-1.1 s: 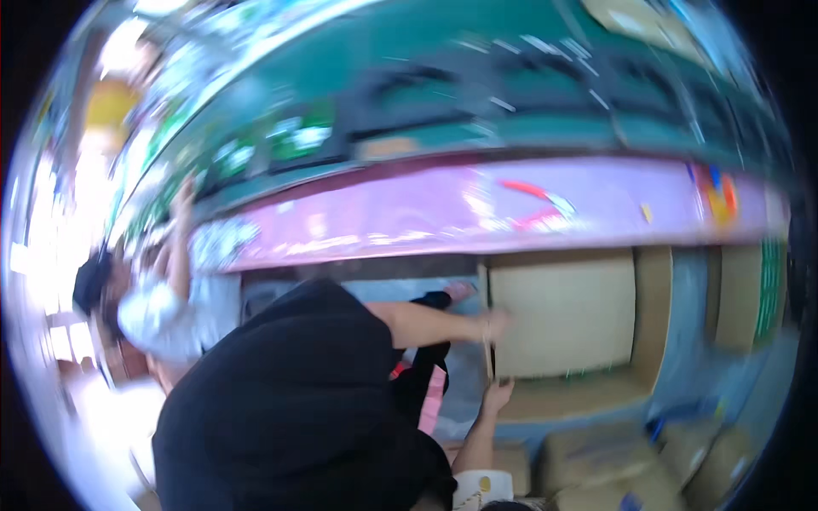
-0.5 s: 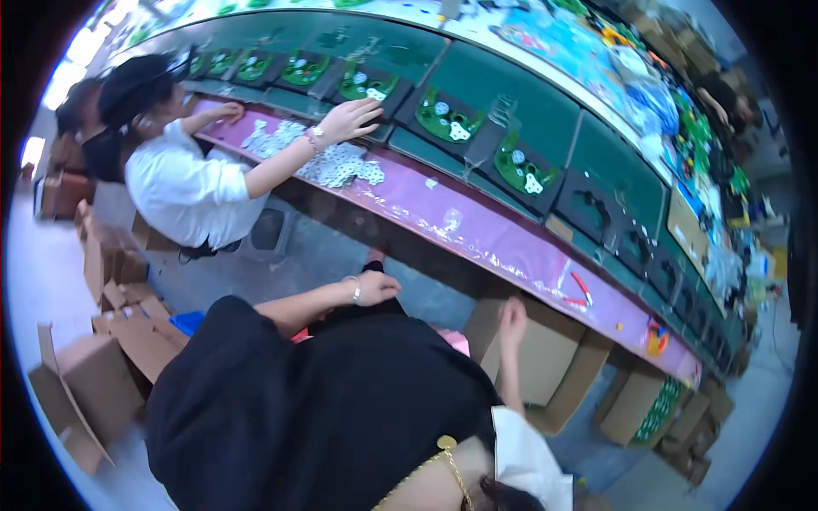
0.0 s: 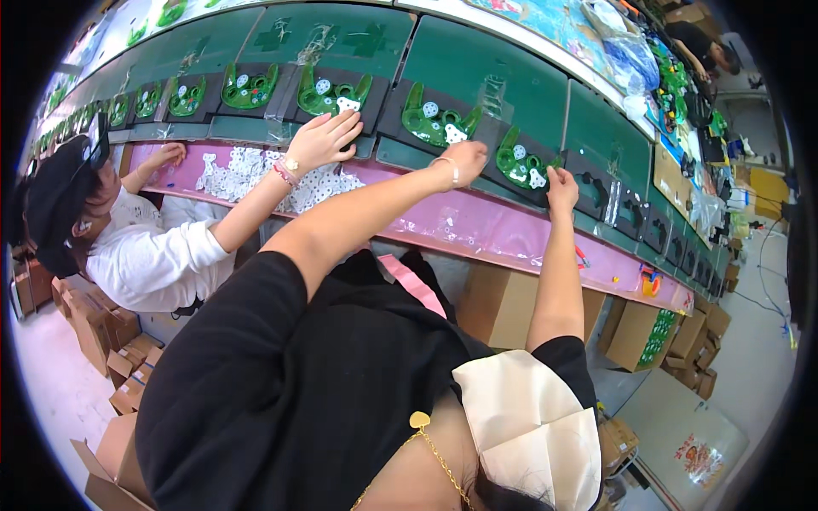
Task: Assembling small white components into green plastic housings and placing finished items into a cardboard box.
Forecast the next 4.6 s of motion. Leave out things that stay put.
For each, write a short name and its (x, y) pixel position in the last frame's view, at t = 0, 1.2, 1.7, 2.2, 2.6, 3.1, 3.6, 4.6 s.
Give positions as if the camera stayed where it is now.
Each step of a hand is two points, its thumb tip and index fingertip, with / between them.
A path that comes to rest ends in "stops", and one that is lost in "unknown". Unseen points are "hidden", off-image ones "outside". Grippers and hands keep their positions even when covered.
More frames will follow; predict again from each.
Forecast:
green plastic controller housing: (523, 166) (441, 128) (441, 129) (337, 99) (328, 100) (322, 84) (428, 126) (470, 249)
left hand: (482, 157)/(479, 155) (413, 115)/(404, 114) (428, 121)/(418, 123) (333, 95)/(326, 97) (334, 99)/(331, 94) (324, 90)/(326, 88) (386, 93)/(388, 93) (457, 213)/(454, 209)
right hand: (549, 166)/(555, 167) (480, 129)/(482, 133) (499, 138)/(496, 137) (408, 97)/(405, 101) (407, 104)/(405, 105) (400, 101)/(399, 100) (465, 144)/(462, 140) (457, 256)/(454, 254)

